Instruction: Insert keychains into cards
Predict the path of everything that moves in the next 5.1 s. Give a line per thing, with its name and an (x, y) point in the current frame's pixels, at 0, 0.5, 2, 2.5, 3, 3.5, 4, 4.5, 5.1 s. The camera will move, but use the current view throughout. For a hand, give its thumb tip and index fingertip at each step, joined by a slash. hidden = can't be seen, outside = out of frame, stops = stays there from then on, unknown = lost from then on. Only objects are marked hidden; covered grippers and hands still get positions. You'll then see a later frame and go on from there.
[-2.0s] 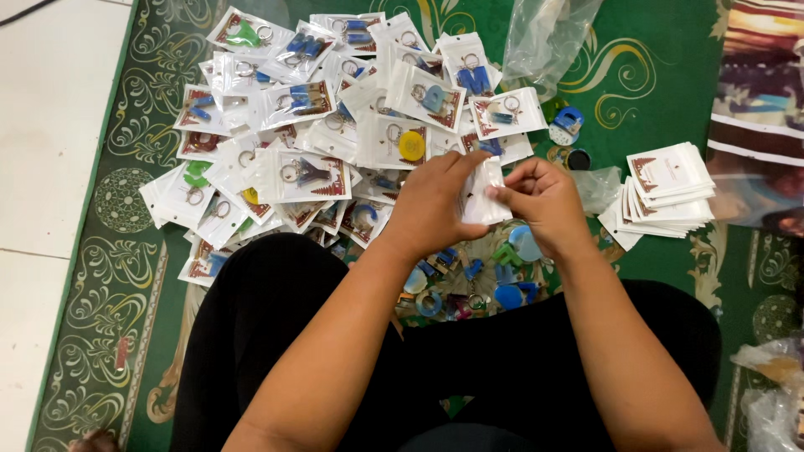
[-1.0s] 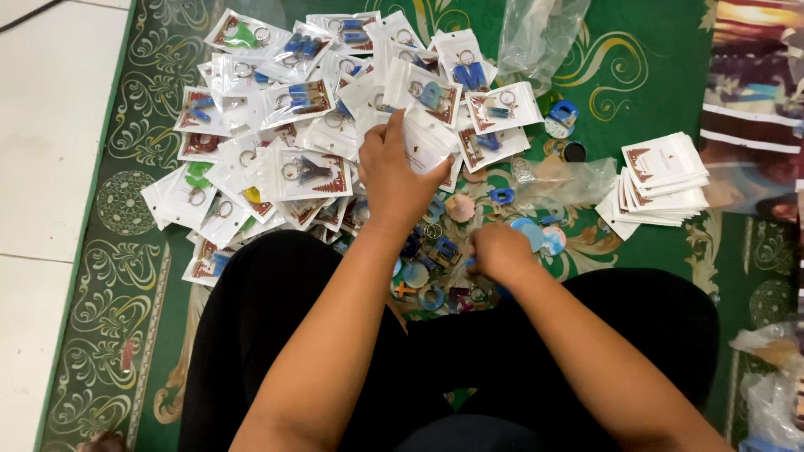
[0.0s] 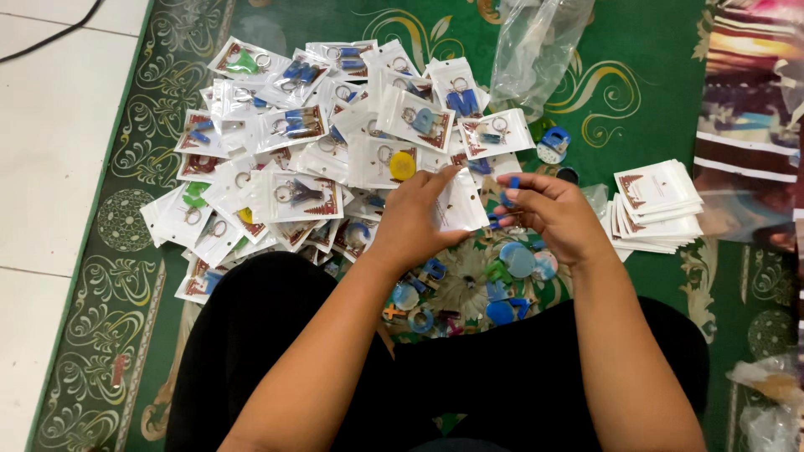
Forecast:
white card pouch with clear front: (459, 203) (459, 208) (456, 215) (458, 213) (461, 211) (461, 215) (462, 217) (467, 221) (466, 196)
blue and gold letter keychain: (510, 192) (509, 192) (485, 212) (484, 211) (480, 213) (466, 217) (459, 217) (458, 207) (456, 195)
left hand: (469, 231)/(455, 166) (479, 238)/(458, 173) (471, 249)/(466, 181) (472, 240)/(462, 172) (473, 243)/(464, 173) (475, 244)/(468, 180) (475, 251)/(472, 181) (478, 258)/(479, 191) (455, 194)/(415, 143)
right hand: (507, 195)/(501, 182) (511, 191)/(507, 179) (489, 209)/(486, 203) (491, 206)/(487, 200) (487, 210)/(485, 201) (480, 217)/(477, 208) (503, 229)/(474, 208) (489, 231)/(464, 213) (501, 205)/(479, 189)

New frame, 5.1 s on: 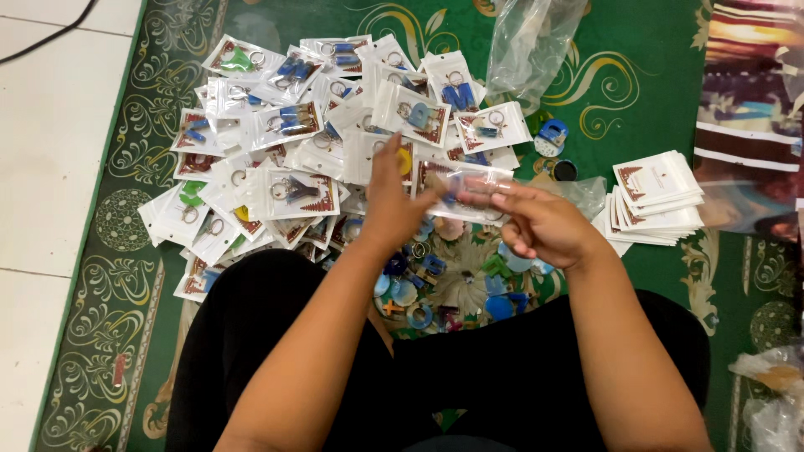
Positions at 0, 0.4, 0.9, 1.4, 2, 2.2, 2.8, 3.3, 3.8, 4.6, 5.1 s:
white card pouch with clear front: (461, 191) (460, 190) (471, 171) (459, 211) (458, 210) (458, 205) (463, 207) (434, 156) (428, 142) stops
blue and gold letter keychain: (451, 190) (450, 188) (462, 177) (455, 217) (454, 217) (453, 213) (459, 215) (445, 156) (437, 142) stops
white card pouch with clear front: (652, 180) (652, 180) (652, 180) (652, 180) (652, 180) (652, 180) (652, 180) (649, 175) (672, 177) (471, 185) (469, 188)
left hand: (450, 189)/(410, 139) (436, 183)/(424, 166) (447, 185)/(431, 173) (462, 194)/(454, 181) (462, 189)/(455, 179) (454, 185)/(453, 179) (447, 178)/(455, 182) (403, 158)/(418, 169) (414, 176)/(418, 176) (433, 181)/(442, 176) (477, 207)/(463, 204)
right hand: (496, 200)/(474, 184) (498, 209)/(467, 182) (497, 175)/(497, 168) (481, 191)/(482, 199) (477, 188)/(478, 190) (484, 181)/(480, 187) (488, 181)/(495, 186) (659, 163)/(660, 167) (654, 194)/(648, 188) (507, 198)/(517, 183) (473, 207)/(477, 199)

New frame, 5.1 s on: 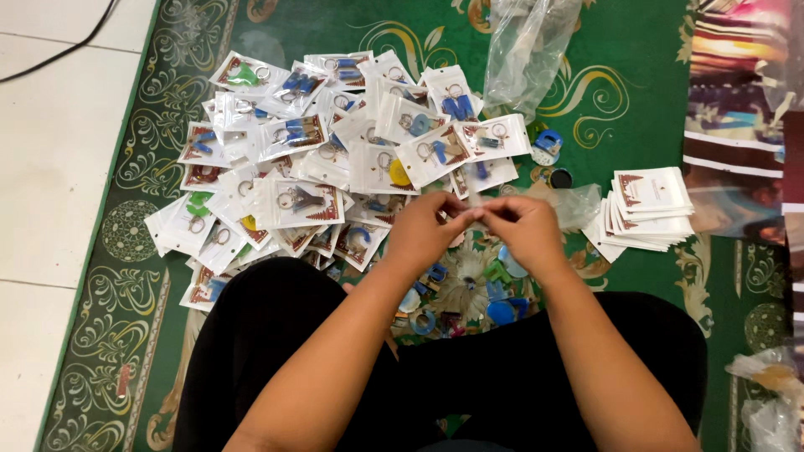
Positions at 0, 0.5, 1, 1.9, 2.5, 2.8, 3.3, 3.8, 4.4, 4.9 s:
white card pouch with clear front: (471, 196) (467, 186) (464, 193) (450, 201) (430, 184) (428, 184) (427, 182) (428, 183) (426, 183) (454, 201)
blue block letter keychain: (436, 272) (436, 272) (436, 272) (436, 272) (437, 269) (451, 247) (459, 216) hidden hidden (473, 245)
left hand: (479, 214)/(465, 211) (464, 213)/(455, 231) (472, 214)/(451, 223) (460, 233)/(444, 177) (454, 204)/(419, 160) (449, 203)/(414, 160) (446, 200)/(410, 159) (448, 202)/(414, 162) (447, 201)/(412, 159) (473, 230)/(457, 168)
right hand: (474, 215)/(478, 206) (469, 216)/(472, 209) (477, 207)/(481, 205) (490, 205)/(476, 195) (434, 288)/(433, 263) (436, 261)/(437, 249) (457, 229)/(457, 209) (424, 260)/(428, 248) (420, 236)/(427, 232) (530, 208)/(537, 193)

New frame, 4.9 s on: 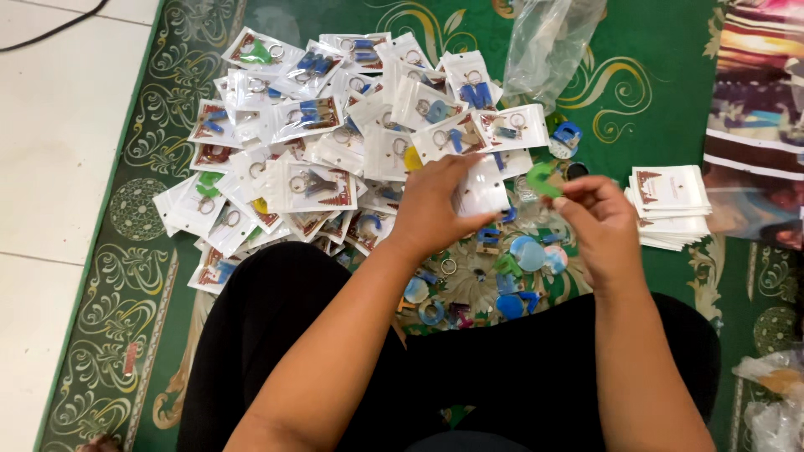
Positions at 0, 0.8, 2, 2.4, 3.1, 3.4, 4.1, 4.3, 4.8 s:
white card pouch with clear front: (480, 188) (495, 201) (492, 202) (489, 209) (491, 206) (490, 206) (489, 207) stops
green letter J keychain: (543, 181) (503, 202) (490, 200) (479, 208) (475, 214) (473, 214) (473, 215) (472, 215) (471, 202)
left hand: (494, 219)/(480, 155) (503, 232)/(501, 165) (491, 214)/(494, 172) (493, 236)/(494, 177) (498, 233)/(493, 169) (497, 235)/(493, 169) (491, 239)/(495, 172) (492, 239)/(494, 174) (496, 243)/(503, 183)
right hand: (554, 200)/(562, 185) (527, 204)/(521, 188) (512, 205)/(513, 190) (495, 212)/(497, 201) (520, 206)/(510, 185) (511, 215)/(507, 201) (521, 199)/(502, 192) (518, 202)/(498, 195) (510, 210)/(489, 204)

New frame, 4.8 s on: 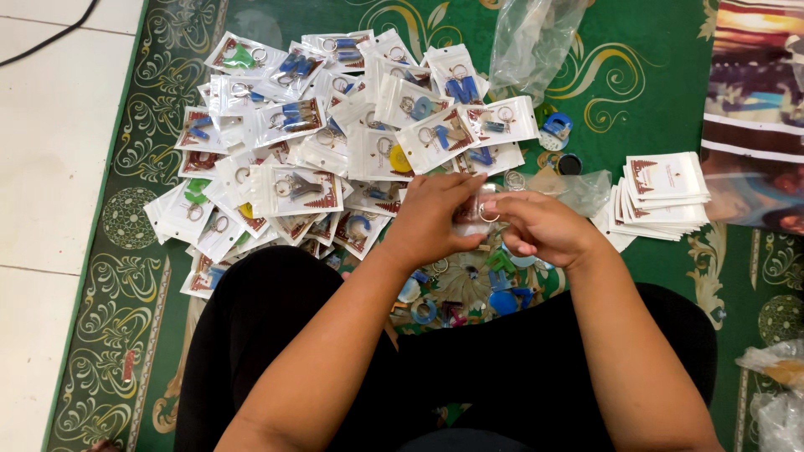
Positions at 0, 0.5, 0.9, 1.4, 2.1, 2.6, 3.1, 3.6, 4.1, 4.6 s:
white card pouch with clear front: (472, 211) (471, 185) (479, 186) (472, 158) (465, 211) (463, 206) (458, 209) (475, 137) stops
green letter J keychain: (453, 201) (451, 187) (455, 191) (456, 177) (459, 232) (456, 228) (454, 233) (470, 154) stops
white card pouch with clear front: (663, 176) (663, 176) (663, 176) (663, 176) (663, 176) (663, 176) (663, 176) (663, 176) (692, 175) (461, 186)
left hand: (480, 241)/(486, 179) (428, 161)/(424, 154) (445, 186)/(447, 156) (441, 179)/(436, 163) (472, 188)/(463, 186) (456, 169)/(456, 174) (450, 174)/(453, 177) (442, 181)/(428, 168) (430, 176)/(431, 173) (440, 184)/(454, 170)
right hand: (495, 206)/(474, 201) (516, 189)/(489, 173) (514, 191)/(484, 179) (511, 169)/(516, 155) (484, 195)/(500, 195) (491, 189)/(499, 190) (489, 188)/(487, 192) (611, 154)/(628, 136) (673, 184)/(666, 182) (474, 211)/(475, 196)

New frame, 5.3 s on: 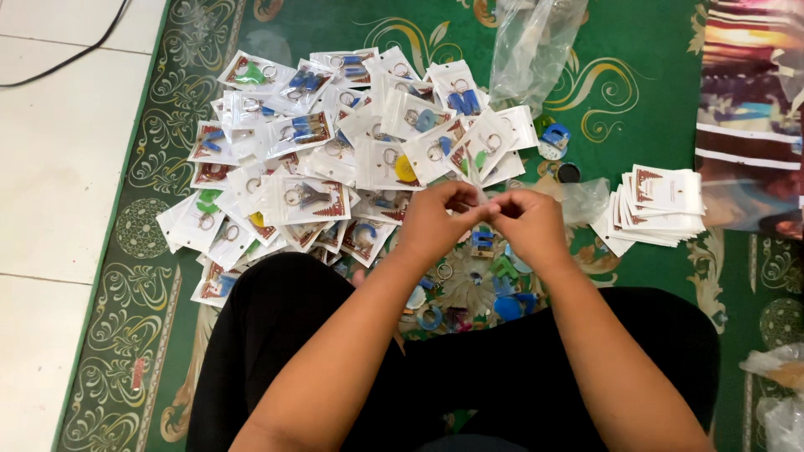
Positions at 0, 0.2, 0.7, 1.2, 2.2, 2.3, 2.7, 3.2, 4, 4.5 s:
white card pouch with clear front: (476, 186) (489, 176) (471, 184) (469, 189) (429, 171) (428, 175) (423, 171) (421, 168) (447, 183) (450, 189)
dark blue letter Q keychain: hidden hidden hidden hidden hidden hidden (426, 249) (480, 189) (521, 154) (491, 187)
left hand: (493, 211)/(478, 197) (481, 201)/(478, 196) (473, 206)/(458, 222) (463, 210)/(451, 224) (453, 194)/(422, 149) (458, 199)/(427, 155) (454, 192)/(419, 151) (454, 188)/(415, 146) (471, 217)/(455, 160) (469, 226)/(466, 164)
right hand: (484, 208)/(488, 204) (472, 213)/(484, 208) (474, 208)/(479, 207) (490, 197)/(491, 199) (454, 224)/(454, 207) (411, 263)/(416, 245) (414, 262)/(422, 236) (484, 198)/(481, 176) (529, 167)/(529, 165) (500, 190)/(502, 172)

